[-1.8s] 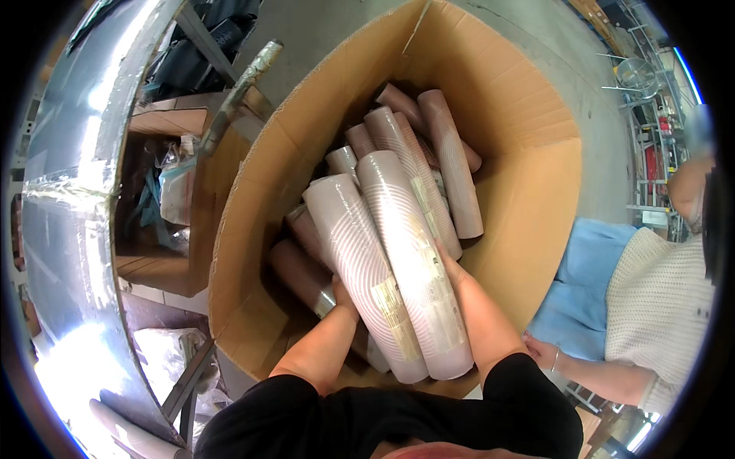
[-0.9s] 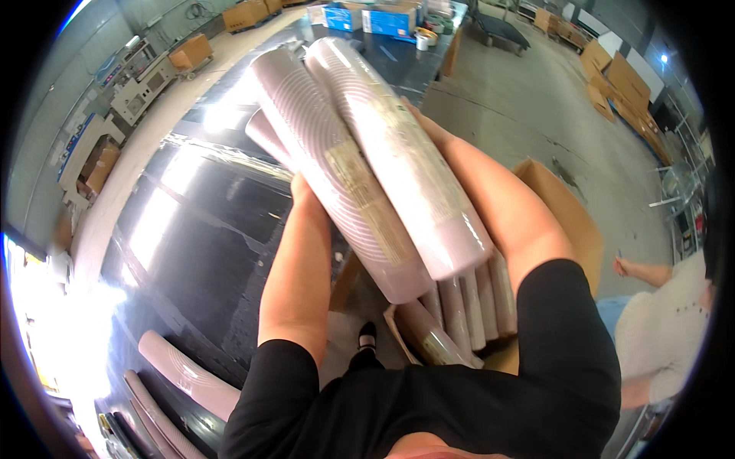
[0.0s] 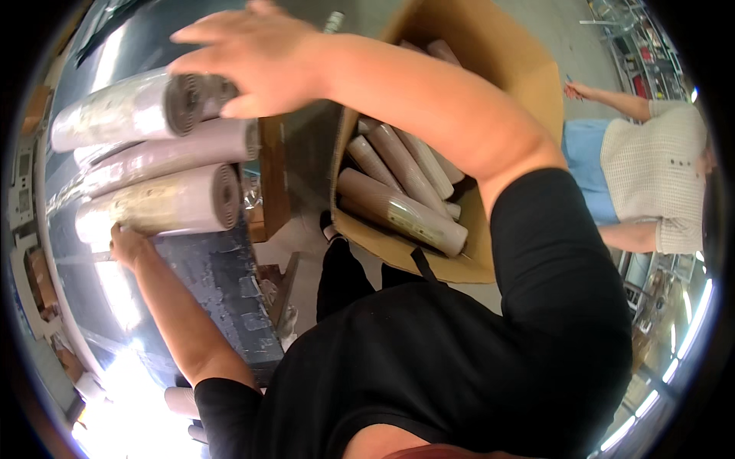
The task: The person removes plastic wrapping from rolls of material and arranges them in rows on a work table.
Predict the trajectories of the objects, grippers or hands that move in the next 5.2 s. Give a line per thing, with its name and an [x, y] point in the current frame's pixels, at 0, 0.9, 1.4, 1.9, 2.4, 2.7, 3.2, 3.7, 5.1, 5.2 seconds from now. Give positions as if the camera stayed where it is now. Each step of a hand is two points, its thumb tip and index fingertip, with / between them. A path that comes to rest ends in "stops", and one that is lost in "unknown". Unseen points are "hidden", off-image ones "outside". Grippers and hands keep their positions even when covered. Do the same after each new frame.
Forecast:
bunch of thick wrapped pink mat rolls: [155, 161] [158, 196] stops
thick pink mat roll with label: [402, 215] [400, 225] [300, 104] [108, 110] [150, 109] stops
pink wavy-patterned mat roll: [402, 170] [402, 170] [402, 170] [402, 170] [403, 180] [401, 186] [392, 174] [450, 144] [178, 110] [178, 110]
slim wrapped pink mat roll: hidden hidden [407, 221] [407, 221] [407, 221] [391, 239] [385, 228] [436, 202] hidden hidden
left hand: [122, 219]/[120, 223] [412, 210]/[393, 222] [265, 57]/[255, 61] [96, 109]/[74, 118] [392, 195]/[378, 210] [378, 211]/[373, 219] [362, 204]/[369, 212] [425, 173]/[437, 180] unknown
right hand: [227, 100]/[181, 68] [434, 247]/[429, 235] [456, 170]/[456, 146] [446, 232]/[454, 218] [427, 210]/[433, 207] [427, 202]/[427, 212] [418, 196]/[410, 200] [489, 184]/[471, 176] [354, 68]/[343, 45] [414, 117]/[414, 98]

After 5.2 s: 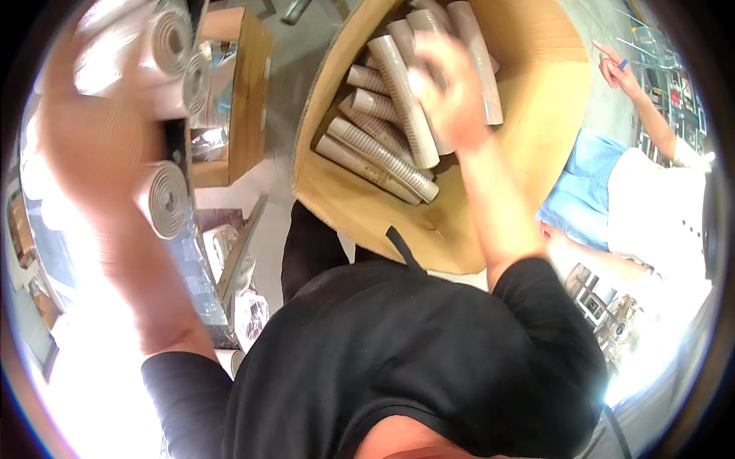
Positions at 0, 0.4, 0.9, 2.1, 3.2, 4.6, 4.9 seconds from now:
slim pink striped mat roll: hidden hidden hidden outside outside [453, 40] [459, 70]
right hand: [410, 78]/[415, 55] [433, 177]/[439, 170] [415, 138]/[423, 127] outside [497, 143]/[452, 134] [496, 75]/[417, 74] [503, 124]/[440, 106]

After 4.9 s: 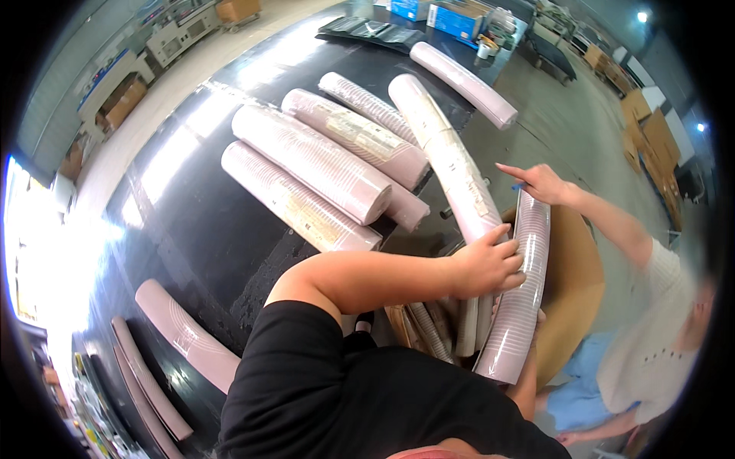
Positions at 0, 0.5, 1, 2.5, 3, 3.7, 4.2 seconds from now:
slim pink striped mat roll: [519, 287] [501, 283] [452, 121] [525, 264] [514, 309] stops
slim pink mat roll with long label: [448, 161] [387, 137] [344, 143] [369, 161] stops
left hand: [501, 283]/[514, 276] [444, 235]/[468, 224] [382, 208]/[409, 185] [293, 190]/[265, 175] [425, 338]/[416, 324] [376, 314]/[378, 302] [390, 323]/[390, 307]
right hand: [538, 306]/[509, 294] [514, 328]/[497, 307] [468, 172]/[481, 126] [518, 309]/[540, 293] [521, 334]/[532, 328] [436, 375]/[444, 371] [440, 375]/[450, 370]

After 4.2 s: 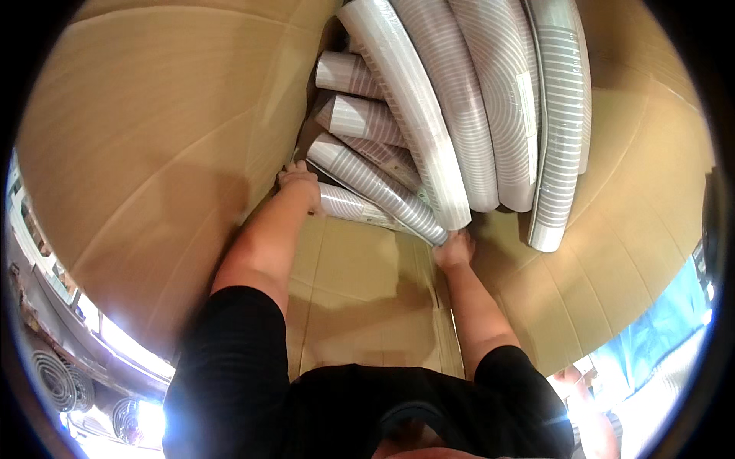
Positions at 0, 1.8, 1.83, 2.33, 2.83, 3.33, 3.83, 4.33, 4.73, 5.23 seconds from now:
slim pink striped mat roll: [559, 126] [551, 82] [554, 80] [551, 125] [508, 85] [444, 137] [444, 137] [444, 137] [444, 137] hidden
pink wavy-patterned mat roll with label: [505, 98] [505, 98] [505, 98] [456, 111] hidden hidden hidden hidden hidden hidden
wrapped pink mat roll: [575, 61] [575, 61] [575, 61] [575, 61] [575, 61] [553, 33] [481, 86] [464, 101] [453, 83] [585, 241]
wrapped pink mat roll: hidden outside outside outside outside outside outside [501, 4] outside hidden
short pink striped mat roll: [377, 189] [420, 236] [420, 236] [420, 236] [420, 236] hidden hidden hidden hidden hidden
left hand: [316, 212]/[307, 174] [371, 285]/[358, 203] [392, 230]/[376, 167] [478, 136]/[442, 118] unknown
right hand: [438, 245]/[451, 226] [523, 161]/[554, 136] [517, 155]/[550, 126] [452, 184]/[480, 132] [489, 181]/[523, 143] [537, 124]/[566, 99] [460, 205]/[501, 164] [434, 209]/[486, 175] [431, 204]/[484, 176] [492, 372]/[541, 293]

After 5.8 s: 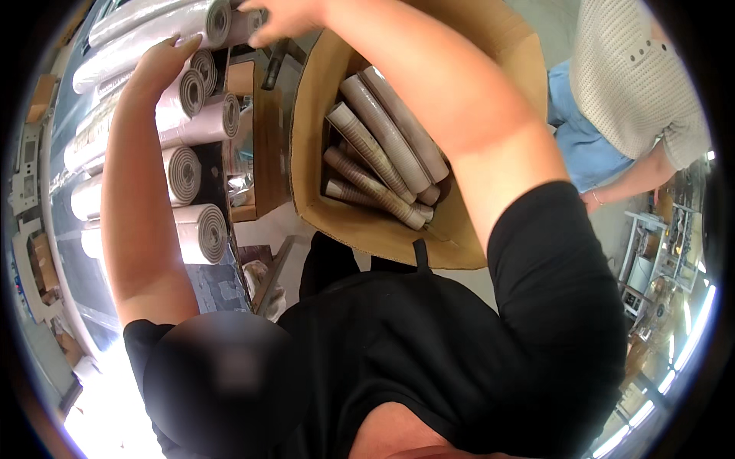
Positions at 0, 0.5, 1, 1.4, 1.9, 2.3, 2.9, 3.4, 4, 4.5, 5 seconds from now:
wrapped pink mat roll: [235, 29] [221, 33] [221, 33] [221, 33] [221, 33] hidden hidden hidden hidden hidden hidden
slim pale striped mat roll: [373, 187] [373, 187] [373, 187] [373, 187] [373, 187] [373, 187] [373, 187] [378, 197] [373, 201] [374, 212] [375, 200]
slim pink striped mat roll: [370, 151] [370, 151] [370, 151] [370, 151] [370, 151] [364, 145] [392, 125] [393, 126] [384, 201] [378, 161] [378, 161]
short pink striped mat roll: hidden hidden hidden hidden hidden hidden [365, 139] [365, 139] [365, 139] [383, 138] [386, 161]
left hand: [197, 37]/[175, 31] [314, 140]/[296, 109] [334, 153]/[310, 124] [270, 10]/outside [359, 111]/[351, 95] [338, 192]/[331, 198] [344, 179]/[332, 177] [343, 189]/[341, 184] [361, 188]/[357, 183] [370, 206]/[367, 206] [370, 194]/[371, 174]
right hand: [256, 40]/[242, 17] [440, 209]/[443, 189] [445, 203]/[446, 187] [430, 208]/[433, 197] [428, 196]/[433, 188] [387, 158]/[389, 140] [396, 143]/[401, 120] [406, 160]/[402, 137] [383, 218]/[373, 200] [400, 160]/[402, 138] [399, 176]/[394, 167]

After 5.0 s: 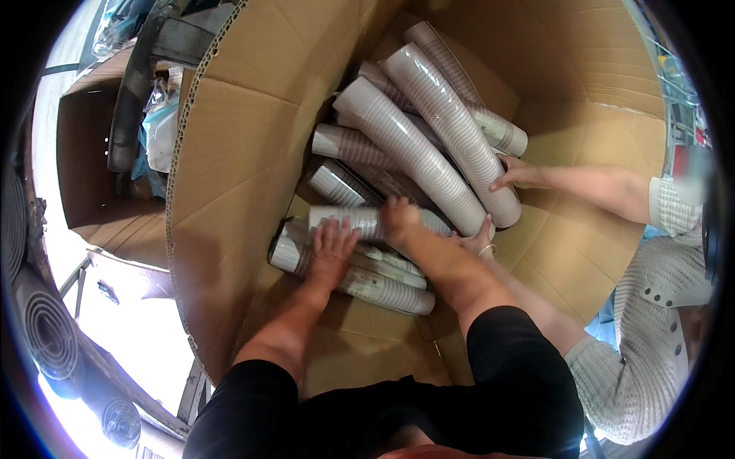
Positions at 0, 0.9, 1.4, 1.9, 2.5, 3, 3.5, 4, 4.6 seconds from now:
short pink striped mat roll: [379, 224] [379, 275] [378, 307] stops
short pink striped mat roll: [362, 149] [366, 230] [378, 259] [398, 261] [388, 263] [378, 268] [375, 284] [374, 287] [370, 280]
pink striped mat roll with label: [413, 155] [413, 155] [413, 181] [402, 230] [384, 247] [375, 247] [367, 261] [370, 261] [369, 255]
pink striped mat roll with barcode: [345, 187] [345, 187] [345, 187] [345, 187] [390, 209] [388, 202] [386, 199] [387, 201] [384, 205]
left hand: [346, 255]/[353, 229] [351, 280]/[354, 261] [348, 202]/[344, 194] [358, 238]/[374, 221] [370, 222]/[366, 222] [395, 219]/[390, 225] [399, 212]/[391, 210] [387, 193]/[394, 176] [373, 205]/[379, 188]
right hand: [393, 233]/[389, 215] [390, 260]/[383, 231] [366, 266]/[373, 258] [381, 273]/[377, 261] [380, 261]/[391, 251] [383, 272]/[391, 261] [382, 275]/[392, 270] [380, 274]/[393, 266] [379, 265]/[392, 258]

